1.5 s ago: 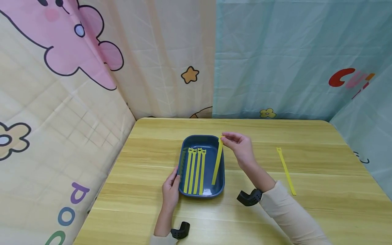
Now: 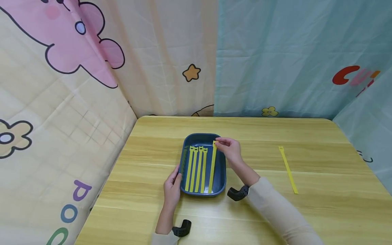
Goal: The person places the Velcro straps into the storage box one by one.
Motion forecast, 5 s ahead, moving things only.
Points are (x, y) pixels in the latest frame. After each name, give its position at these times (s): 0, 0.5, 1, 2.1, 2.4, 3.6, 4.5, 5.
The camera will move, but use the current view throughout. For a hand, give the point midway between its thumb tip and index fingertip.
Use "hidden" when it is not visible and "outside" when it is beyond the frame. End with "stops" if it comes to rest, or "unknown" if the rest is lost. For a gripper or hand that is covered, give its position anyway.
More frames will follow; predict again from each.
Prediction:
right hand: (215, 141) (212, 143) (210, 144) (213, 141) (222, 139) (267, 143) (283, 147) (281, 147)

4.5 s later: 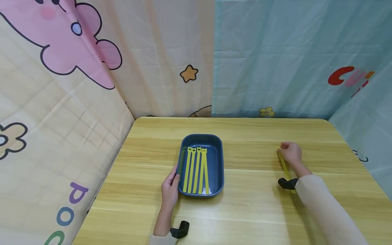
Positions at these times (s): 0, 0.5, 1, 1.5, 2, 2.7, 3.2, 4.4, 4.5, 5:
yellow Velcro strap: (285, 169) (285, 169) (282, 169) (285, 167) (286, 164) (284, 155) (275, 149) (239, 146) (237, 148) (224, 157)
right hand: (281, 147) (278, 147) (278, 148) (280, 144) (282, 138) (283, 132) (276, 125) (246, 124) (245, 124) (231, 134)

